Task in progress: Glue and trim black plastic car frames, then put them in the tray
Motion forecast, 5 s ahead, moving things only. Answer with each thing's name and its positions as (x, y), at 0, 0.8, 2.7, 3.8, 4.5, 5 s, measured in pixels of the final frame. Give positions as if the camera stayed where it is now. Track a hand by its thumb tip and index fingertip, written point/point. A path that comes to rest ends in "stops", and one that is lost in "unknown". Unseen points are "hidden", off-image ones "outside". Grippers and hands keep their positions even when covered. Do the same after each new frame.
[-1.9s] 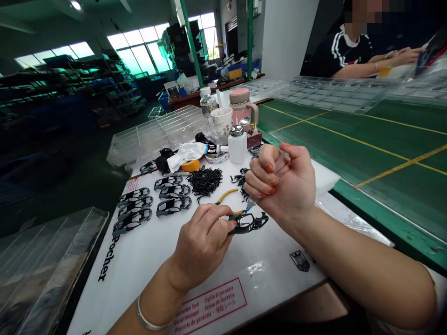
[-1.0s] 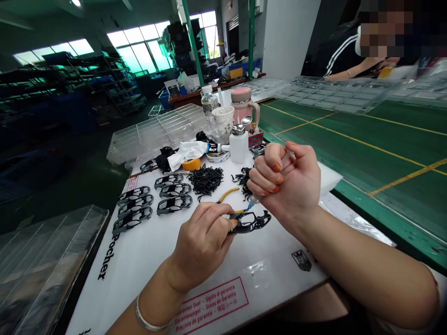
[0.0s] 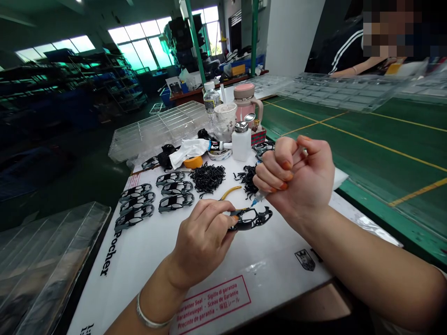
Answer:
glue syringe with blue tip: (279, 174) (341, 115) (320, 145) stops
black plastic car frame: (249, 219) (205, 181) (204, 189) (216, 195) stops
left hand: (233, 225)/(233, 226) (202, 196)/(197, 184) (200, 188)/(199, 187) (210, 201)/(208, 193) (204, 197)/(204, 191) (204, 199)/(211, 200)
right hand: (299, 129)/(297, 170) (324, 105)/(326, 127) (238, 164)/(236, 163) (218, 197)/(213, 198) (220, 193)/(207, 191) (226, 191)/(211, 198)

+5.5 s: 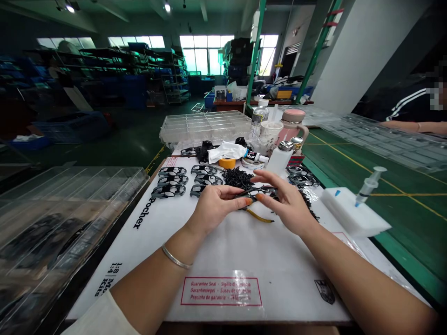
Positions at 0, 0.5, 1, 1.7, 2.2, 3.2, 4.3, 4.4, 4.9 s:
black plastic car frame: (254, 193) (251, 187) (196, 163) (214, 162) (230, 180) (257, 200) stops
left hand: (254, 200)/(248, 190) (246, 194)/(241, 183) (190, 160)/(196, 160) (209, 168)/(211, 163) (238, 190)/(231, 169) (248, 210)/(256, 182) (245, 204)/(258, 187) stops
right hand: (258, 193)/(256, 172) (259, 191)/(258, 166) (230, 200)/(223, 198) (234, 197)/(232, 202) (266, 184)/(258, 185) (270, 182)/(269, 180) (260, 185)/(261, 189) stops

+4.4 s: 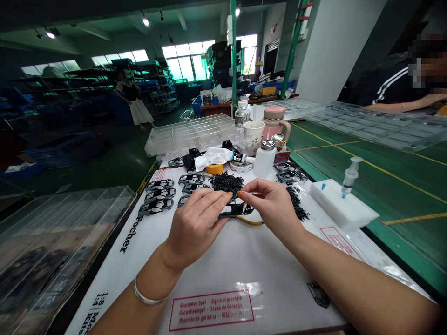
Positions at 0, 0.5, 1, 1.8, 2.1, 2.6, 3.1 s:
black plastic car frame: (234, 207) (234, 207) (236, 209) (239, 209) (240, 206) (240, 207) (230, 198)
left hand: (226, 213)/(235, 196) (226, 214)/(235, 197) (225, 215)/(236, 199) (225, 214)/(238, 202) (222, 210)/(234, 200) (222, 211)/(238, 202) (226, 211)/(221, 186)
right hand: (238, 192)/(243, 196) (238, 193)/(243, 198) (238, 197)/(237, 195) (240, 200)/(242, 204) (251, 189)/(249, 189) (246, 200)/(246, 204) (251, 184)/(245, 180)

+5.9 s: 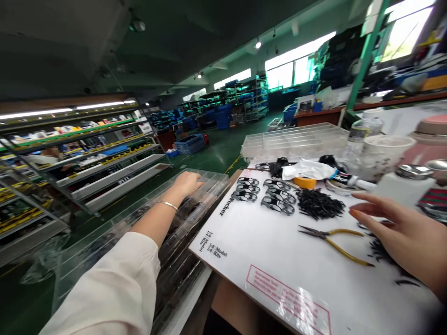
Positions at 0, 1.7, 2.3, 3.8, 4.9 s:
glue syringe with blue tip: hidden outside (408, 219) (426, 239) (434, 240)
black plastic car frame: (278, 205) (335, 217) (346, 234) (352, 234) (355, 233)
left hand: (206, 185)/(203, 182) (337, 227)/(339, 229) (350, 250)/(344, 250) (356, 251)/(353, 250) (354, 248)/(350, 249)

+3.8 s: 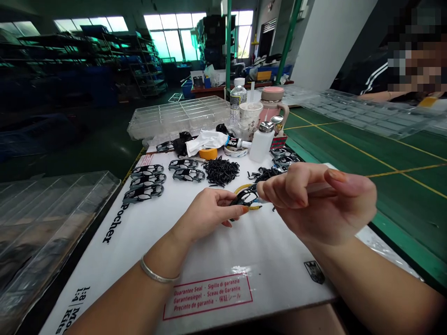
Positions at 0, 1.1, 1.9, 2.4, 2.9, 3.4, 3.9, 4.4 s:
glue syringe with blue tip: (307, 190) (313, 189) (342, 160) (350, 166) (354, 171) (349, 173) stops
black plastic car frame: (246, 196) (247, 194) (250, 199) (268, 214) stops
left hand: (251, 208)/(249, 206) (250, 207)/(247, 206) (249, 217)/(240, 195) (254, 216)/(258, 215) stops
right hand: (335, 169)/(315, 209) (341, 166)/(324, 205) (415, 95)/(371, 120) (408, 123)/(366, 149) (396, 137)/(361, 162) (376, 143)/(356, 168) (381, 136)/(359, 169) (386, 136)/(362, 171)

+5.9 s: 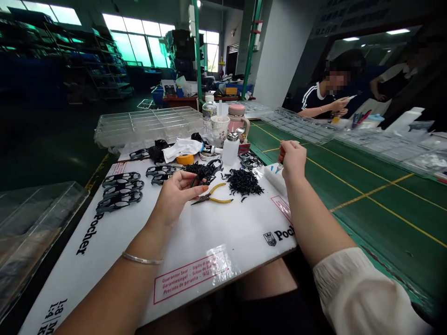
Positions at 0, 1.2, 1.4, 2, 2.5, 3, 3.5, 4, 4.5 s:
black plastic car frame: (203, 175) (198, 170) (197, 168) (190, 168) (207, 178) (220, 183) stops
small black plastic trim piece: hidden hidden hidden (220, 188) (223, 175) (219, 187) hidden hidden hidden
left hand: (211, 185)/(197, 177) (205, 181)/(192, 172) (202, 180)/(189, 171) (197, 176)/(185, 170) (209, 183)/(199, 182) (218, 191)/(208, 189) (218, 193)/(209, 190) (219, 194)/(209, 188) (214, 189)/(209, 188)
right hand: (285, 140)/(286, 145) (244, 179)/(235, 181) (233, 173)/(227, 175) (227, 186)/(221, 190) (234, 173)/(227, 174) (224, 183)/(222, 186) (224, 188)/(219, 191) stops

